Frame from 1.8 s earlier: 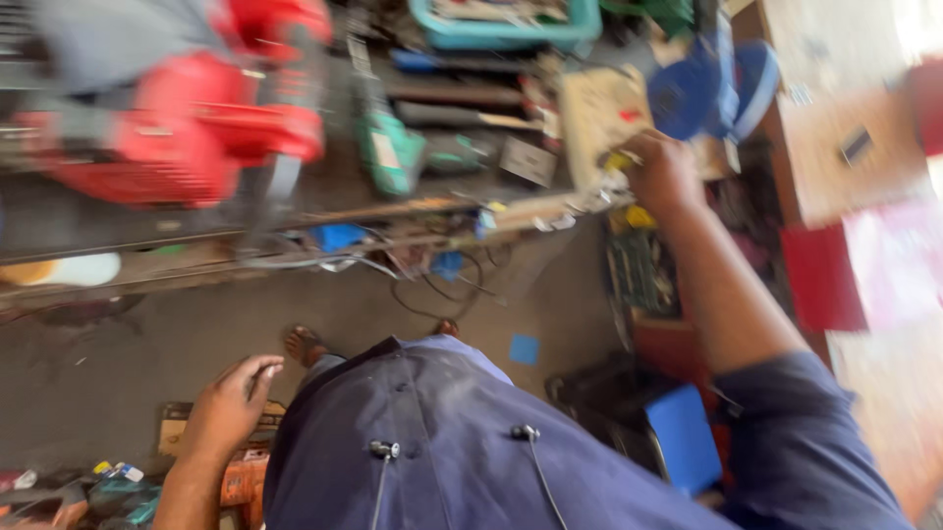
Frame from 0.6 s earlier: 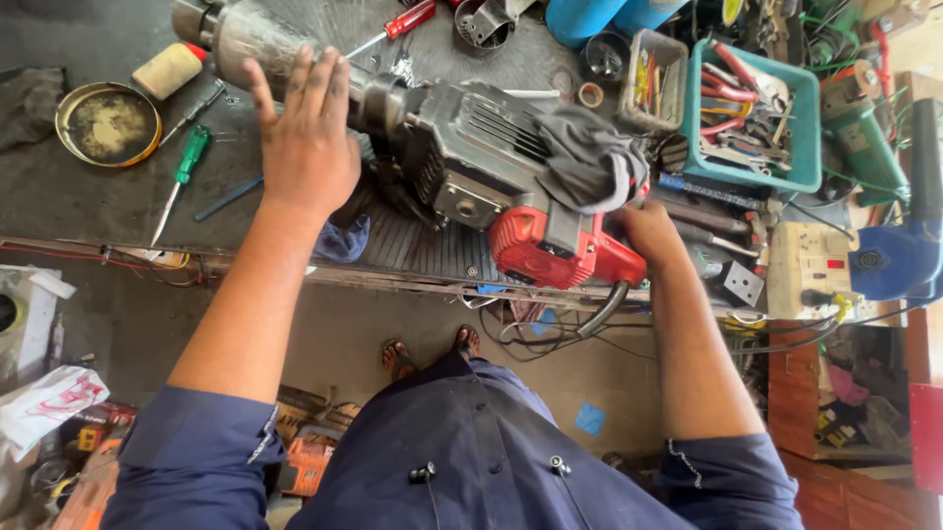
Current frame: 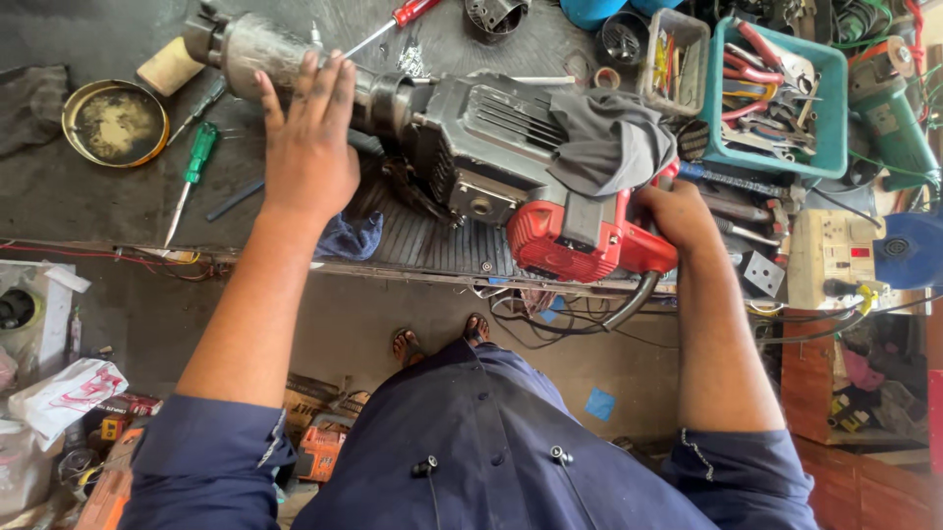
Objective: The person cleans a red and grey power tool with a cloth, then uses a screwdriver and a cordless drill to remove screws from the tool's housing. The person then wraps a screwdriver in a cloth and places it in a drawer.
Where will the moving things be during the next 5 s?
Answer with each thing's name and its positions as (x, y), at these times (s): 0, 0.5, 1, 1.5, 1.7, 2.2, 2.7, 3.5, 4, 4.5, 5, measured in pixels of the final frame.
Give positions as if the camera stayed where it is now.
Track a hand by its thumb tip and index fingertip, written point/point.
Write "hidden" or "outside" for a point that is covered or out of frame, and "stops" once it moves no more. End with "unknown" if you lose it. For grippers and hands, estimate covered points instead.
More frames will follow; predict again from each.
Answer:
red and grey demolition hammer: (479, 147) (490, 148) (488, 173) (505, 172) (505, 172) (505, 172) (505, 172) (505, 172) (515, 166) (513, 161) (500, 161)
grey cloth: (607, 143) (607, 143) (607, 143) (597, 145) (473, 216) (808, 196) (860, 195) (773, 186) stops
green cordless drill: (725, 259) (725, 259) (725, 259) (725, 259) (725, 259) (725, 259) (725, 259) (688, 271) (713, 510) (516, 464) (511, 454)
yellow power plug: (863, 294) (863, 294) (863, 294) (863, 294) (866, 307) (862, 301) (816, 234) hidden hidden hidden hidden
left hand: (337, 138)/(343, 64) (340, 156)/(346, 82) (552, 128)/(555, 67) (570, 182)/(580, 154) (485, 208)/(477, 196) (942, 219)/(866, 249) (889, 198)/(916, 158) (523, 210)/(536, 206) (514, 264)/(547, 217) (552, 309)/(583, 193) (556, 301)/(576, 186)
right hand: (640, 193)/(639, 200) (643, 197)/(644, 200) (645, 193)/(642, 199) (824, 289)/(861, 279) (881, 324)/(900, 303) (859, 288)/(882, 293) (818, 241)/(828, 227) (689, 298)/(693, 246) (644, 488)/(676, 461) (507, 458)/(553, 431) (504, 448)/(550, 415)

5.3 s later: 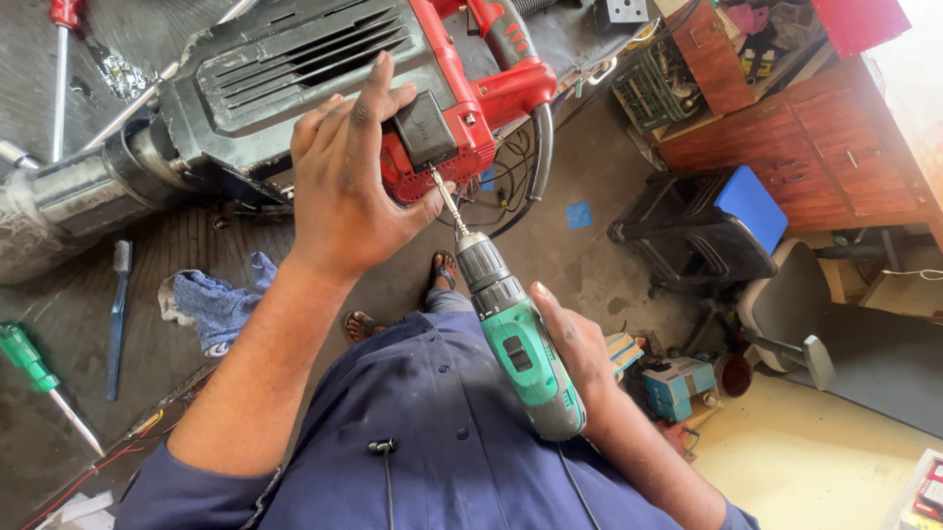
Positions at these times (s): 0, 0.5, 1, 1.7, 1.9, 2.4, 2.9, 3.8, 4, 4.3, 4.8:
red and grey demolition hammer: (287, 91) (293, 93) (299, 85) (285, 88) (288, 88) (278, 96) (293, 96) (301, 78) (303, 84) (311, 82) (311, 92)
green cordless drill: (528, 353) (513, 362) (508, 360) (502, 360) (523, 353) (643, 114) outside outside stops
left hand: (441, 192)/(378, 58) (428, 178)/(395, 70) (426, 178)/(401, 85) (426, 178)/(402, 97) (434, 177)/(412, 95) (472, 147)/(411, 117) (463, 132)/(424, 88) (313, 225)/(248, 226) (291, 205)/(201, 217) (280, 205)/(219, 211) (263, 223)/(236, 228)
right hand: (517, 347)/(534, 280) (510, 362)/(513, 298) (508, 353)/(501, 296) (505, 354)/(493, 297) (524, 350)/(523, 306) (629, 158)/(666, 78) outside (486, 50)/(481, 28) (492, 54)/(494, 36) (513, 60)/(501, 31) (565, 63)/outside

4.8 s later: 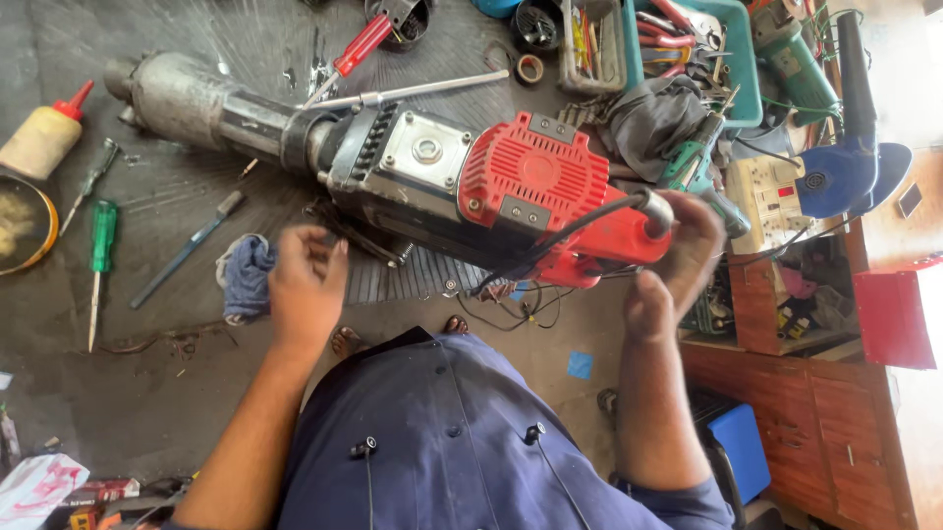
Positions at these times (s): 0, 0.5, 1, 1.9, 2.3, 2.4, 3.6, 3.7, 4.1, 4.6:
red and grey demolition hammer: (442, 177) (437, 177) (435, 191) (406, 200) (427, 189) stops
red-handled screwdriver: (345, 65) (345, 65) (345, 65) (525, 23) (623, 155) (611, 172) (624, 233) stops
striped cloth strip: (584, 113) (584, 113) (584, 113) (584, 113) (584, 113) (584, 113) (695, 104) (715, 130) (631, 345) (536, 401)
left hand: (343, 244)/(322, 236) (350, 262)/(343, 248) (253, 118)/(247, 95) (502, 44)/(484, 21) (619, 81)/(625, 53) (614, 91)/(608, 65) (359, 315)/(340, 292) (376, 306)/(361, 288) (578, 373)/(575, 312) (518, 420)/(539, 371)
right hand: (648, 274)/(687, 195) (635, 274)/(681, 259) (712, 248)/(661, 220) (644, 200)/(597, 202) (620, 162)/(618, 156) (601, 199)/(603, 188) (717, 108)/(726, 82) (743, 129)/(745, 98) (645, 374)/(627, 346) (533, 427)/(547, 399)

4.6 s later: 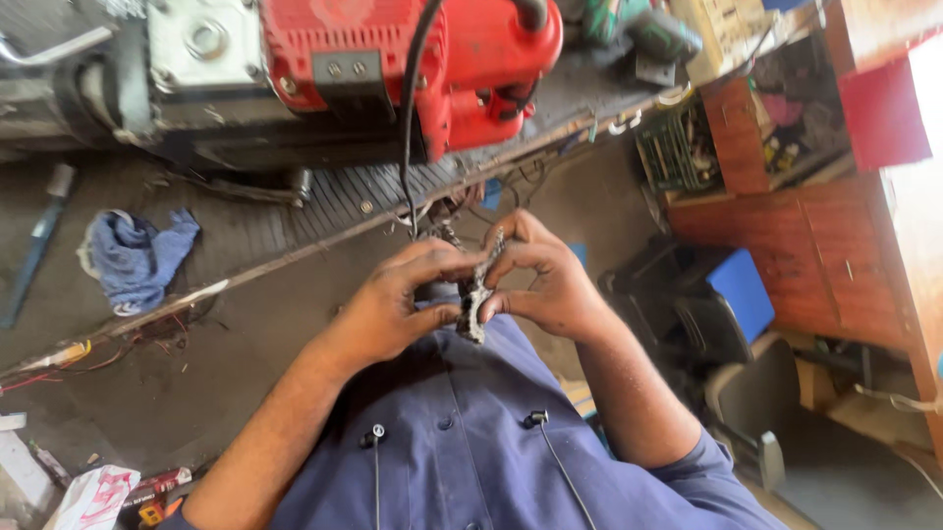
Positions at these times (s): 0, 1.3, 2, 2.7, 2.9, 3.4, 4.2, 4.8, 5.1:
red-handled screwdriver: (538, 76) (538, 76) (538, 76) (517, 74) (563, 91) (624, 175) (644, 189) (667, 275) (665, 273)
striped cloth strip: (477, 294) (531, 192) (655, 208) (511, 233) (515, 221) (596, 213) (581, 199) (604, 253) (615, 252)
left hand: (463, 318)/(472, 262) (491, 227)/(467, 215) (647, 220)/(627, 191) (543, 247)/(506, 227) (539, 234)/(514, 209) (614, 218)/(589, 200) (608, 220)/(590, 206) (617, 270)/(619, 230) (626, 256)/(631, 234)
right hand: (482, 322)/(492, 289) (587, 172)/(575, 135) (639, 229)/(604, 152) (513, 111)/(522, 82) (573, 119)/(575, 109) (611, 224)/(587, 226) (588, 258)/(577, 242) (617, 267)/(588, 248) (608, 248)/(589, 255)

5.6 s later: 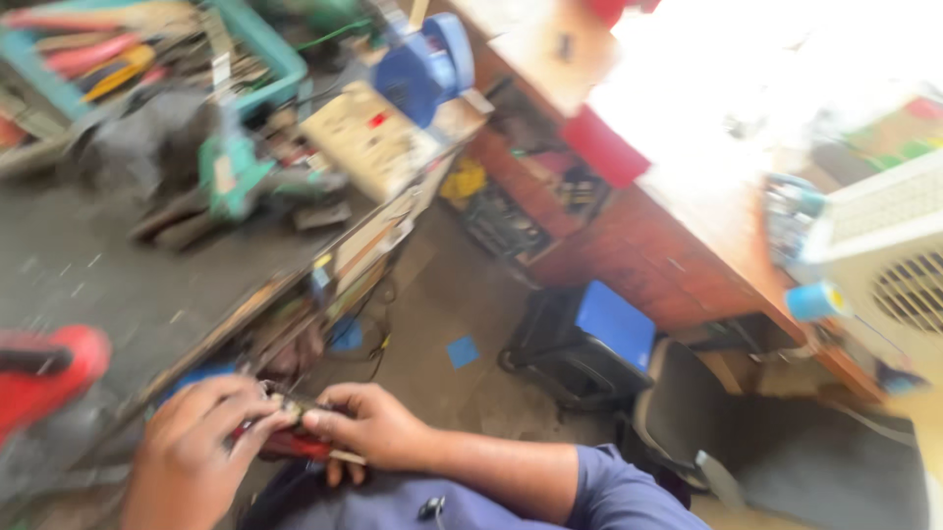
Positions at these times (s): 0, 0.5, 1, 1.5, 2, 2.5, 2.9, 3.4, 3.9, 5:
red-handled screwdriver: (309, 446) (286, 482) outside outside outside outside outside (280, 523) (366, 413) (380, 348)
striped cloth strip: (287, 409) (295, 430) (274, 511) outside outside outside outside (272, 495) (357, 400) (344, 394)
left hand: (275, 424)/(271, 409) (268, 447)/(261, 430) outside/(248, 521) outside outside outside outside (245, 508)/(249, 503) (334, 416)/(339, 412) (358, 449)/(355, 420)
right hand: (309, 417)/(312, 428) (299, 448)/(313, 442) (293, 510)/(292, 508) outside outside outside outside (322, 513)/(306, 499) (382, 411)/(378, 377) (390, 359)/(352, 329)

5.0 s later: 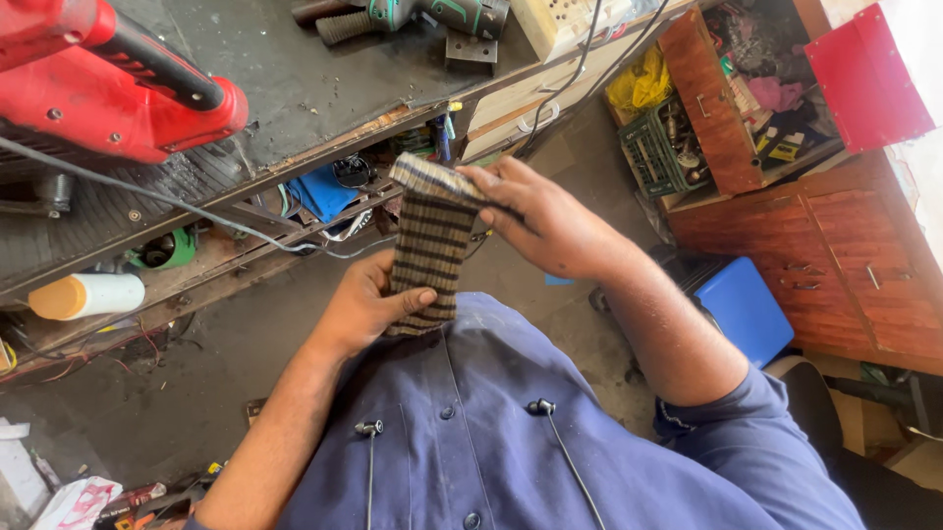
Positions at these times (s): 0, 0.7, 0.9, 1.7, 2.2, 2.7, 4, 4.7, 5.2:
red-handled screwdriver: (479, 199) (508, 227) (480, 279) (448, 292) (439, 260) (439, 227) (302, 318) (253, 343) (257, 371)
striped cloth strip: (430, 236) (402, 276) (390, 217) (426, 289) (430, 257) (410, 245) (278, 291) (230, 324) (233, 353)
left hand: (426, 293)/(434, 269) (365, 294)/(389, 298) (361, 169)/(390, 176) (419, 306)/(417, 270) (412, 289)/(412, 279) (391, 272)/(402, 290) (271, 286)/(270, 291) (224, 306)/(235, 276) (219, 389)/(218, 342)
right hand: (485, 217)/(459, 169) (469, 239)/(439, 210) (441, 317)/(438, 298) (456, 303)/(457, 258) (446, 278)/(441, 252) (440, 233)/(446, 210) (292, 332)/(305, 332) (242, 385)/(270, 315) (256, 395)/(286, 342)

